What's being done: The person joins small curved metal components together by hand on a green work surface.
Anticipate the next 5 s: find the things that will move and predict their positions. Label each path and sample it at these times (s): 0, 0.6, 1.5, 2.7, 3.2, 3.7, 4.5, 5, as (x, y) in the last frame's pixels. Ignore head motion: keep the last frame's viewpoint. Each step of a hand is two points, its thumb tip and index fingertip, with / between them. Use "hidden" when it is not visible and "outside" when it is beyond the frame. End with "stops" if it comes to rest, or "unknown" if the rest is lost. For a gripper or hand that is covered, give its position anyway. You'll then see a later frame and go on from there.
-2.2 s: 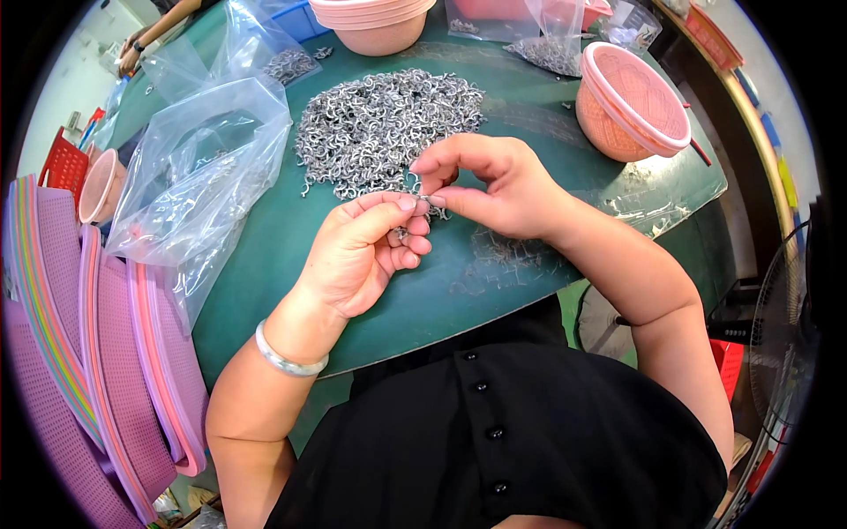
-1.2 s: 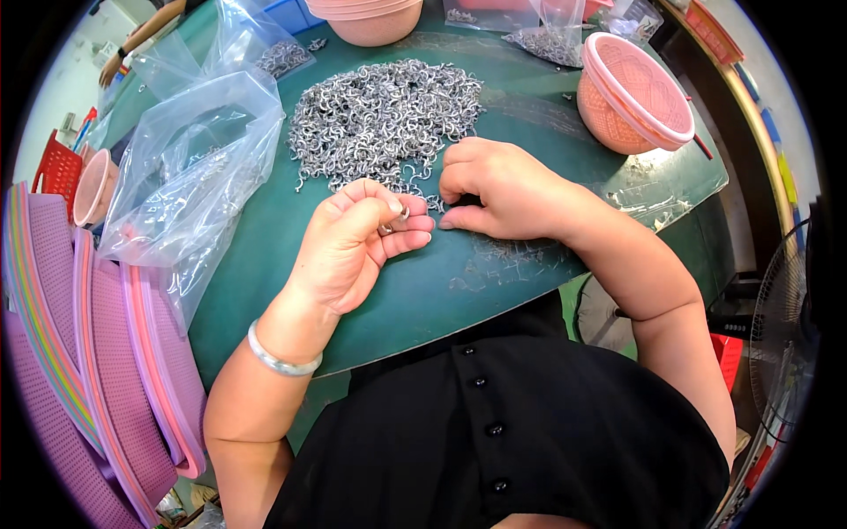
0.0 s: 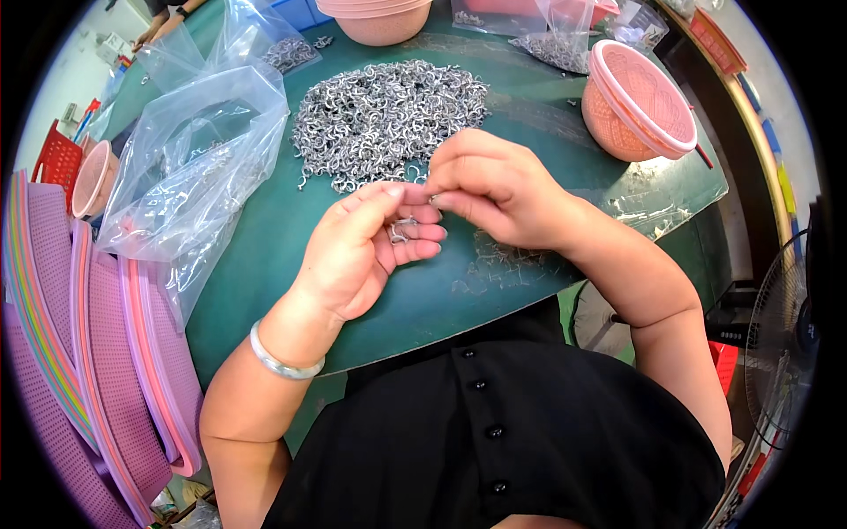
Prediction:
small bunch of curved metal hooks: (400, 230) (388, 236) (402, 230) (415, 210) (416, 208) (391, 205) stops
left hand: (395, 187)/(420, 195) (395, 191)/(411, 192) (399, 188)/(411, 192) (404, 202)/(416, 191) (404, 206)/(413, 185) (384, 194)/(402, 170) (409, 205)/(410, 197) (398, 190)/(404, 195)

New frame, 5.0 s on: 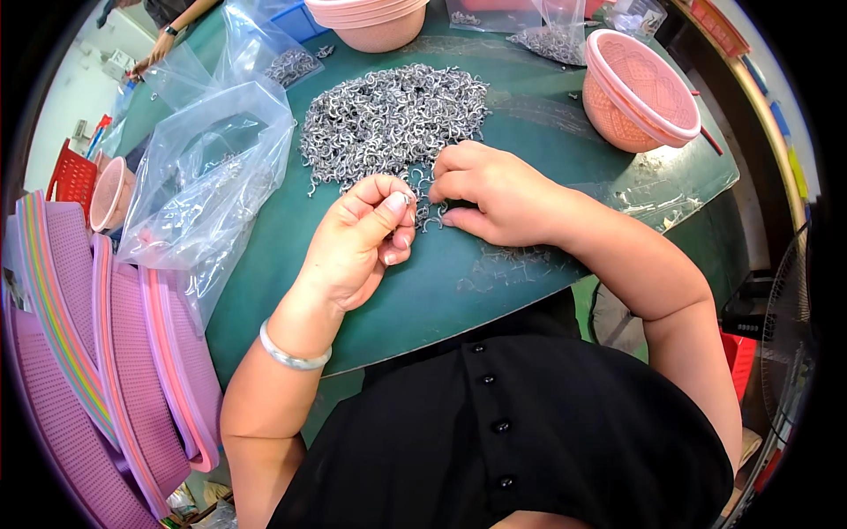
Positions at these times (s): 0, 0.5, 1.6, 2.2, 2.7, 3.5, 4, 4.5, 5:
small bunch of curved metal hooks: (401, 208) (389, 221) hidden hidden hidden hidden (410, 240) stops
curved metal hook: hidden hidden hidden (427, 216) (427, 212) (426, 202) (426, 199) (424, 195) (425, 192)
right hand: (451, 214)/(442, 199) (449, 204)/(442, 196) (452, 208)/(450, 197) (441, 216)/(432, 206) (443, 214)/(431, 205) (443, 207)/(440, 198) (440, 203)/(437, 196) stops

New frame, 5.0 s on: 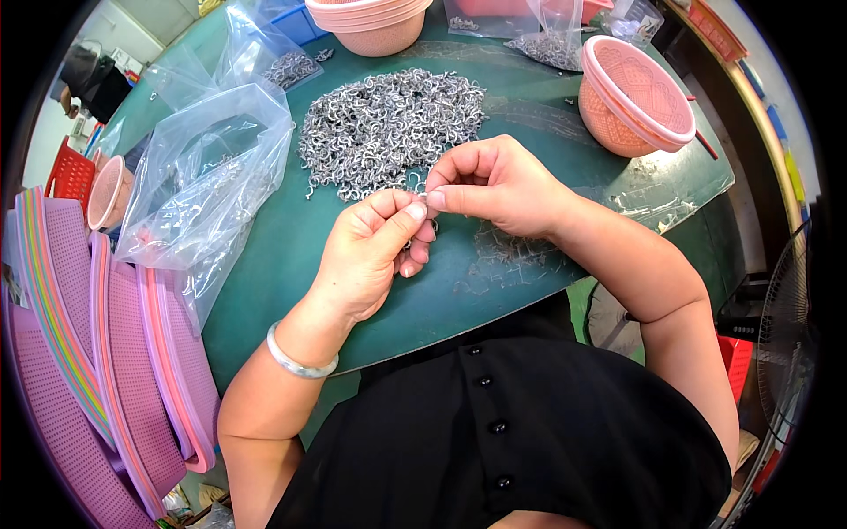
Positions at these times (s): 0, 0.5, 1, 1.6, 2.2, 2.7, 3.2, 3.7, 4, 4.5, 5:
small bunch of curved metal hooks: (406, 245) (404, 245) (399, 242) (392, 236) (377, 230) (381, 233) (387, 231) (372, 222) (374, 224) (392, 245) (383, 229)
curved metal hook: hidden hidden hidden hidden hidden hidden hidden hidden hidden (410, 214) (393, 201)
left hand: (419, 202)/(427, 213) (414, 202)/(423, 208) (403, 199)/(423, 208) (399, 195)/(416, 202) (381, 186)/(390, 185) (390, 191)/(396, 188) (386, 188)/(406, 197) (353, 176)/(388, 185) (367, 179)/(393, 189) (401, 205)/(412, 211) (384, 190)/(395, 189)
right hand: (433, 201)/(428, 201) (435, 202)/(429, 196) (575, 54)/(572, 49) (445, 159)/(429, 153) (416, 168)/(398, 166) (419, 157)/(408, 170) (413, 167)/(404, 180) (448, 219)/(441, 204) (448, 229)/(443, 216) (431, 216)/(425, 205) (439, 224)/(439, 215)

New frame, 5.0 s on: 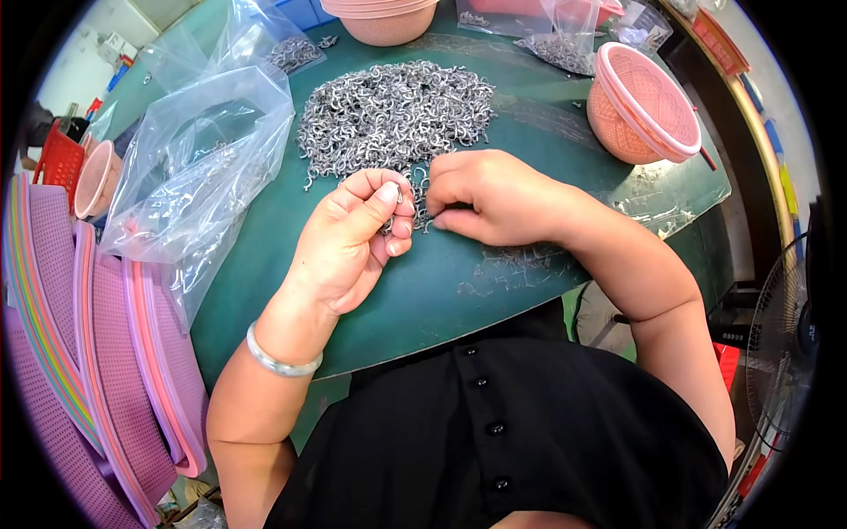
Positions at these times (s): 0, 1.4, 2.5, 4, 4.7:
small bunch of curved metal hooks: (388, 225) (396, 225) (381, 216) hidden (373, 211)
left hand: (390, 184)/(402, 184) (399, 190)/(414, 188) (370, 171)/(396, 182) unknown

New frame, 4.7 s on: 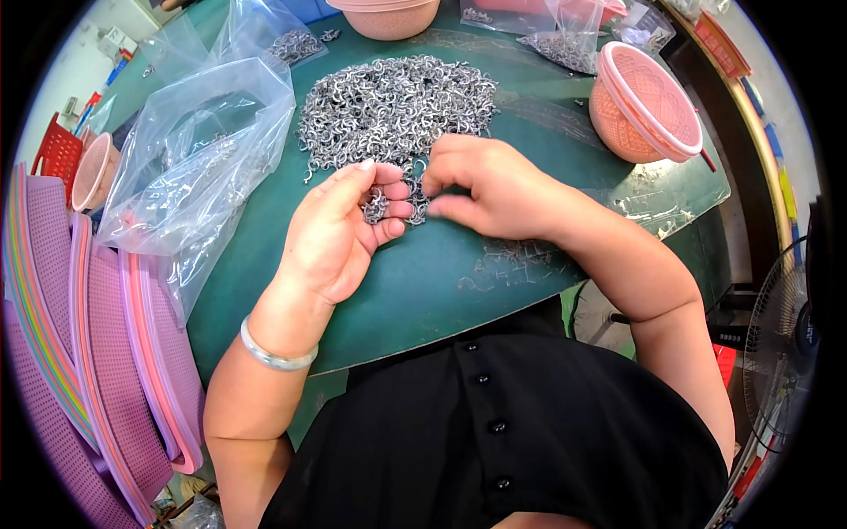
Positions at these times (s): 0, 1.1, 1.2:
left hand: (368, 163)/(396, 175) (386, 177)/(395, 179) (386, 177)/(395, 179)

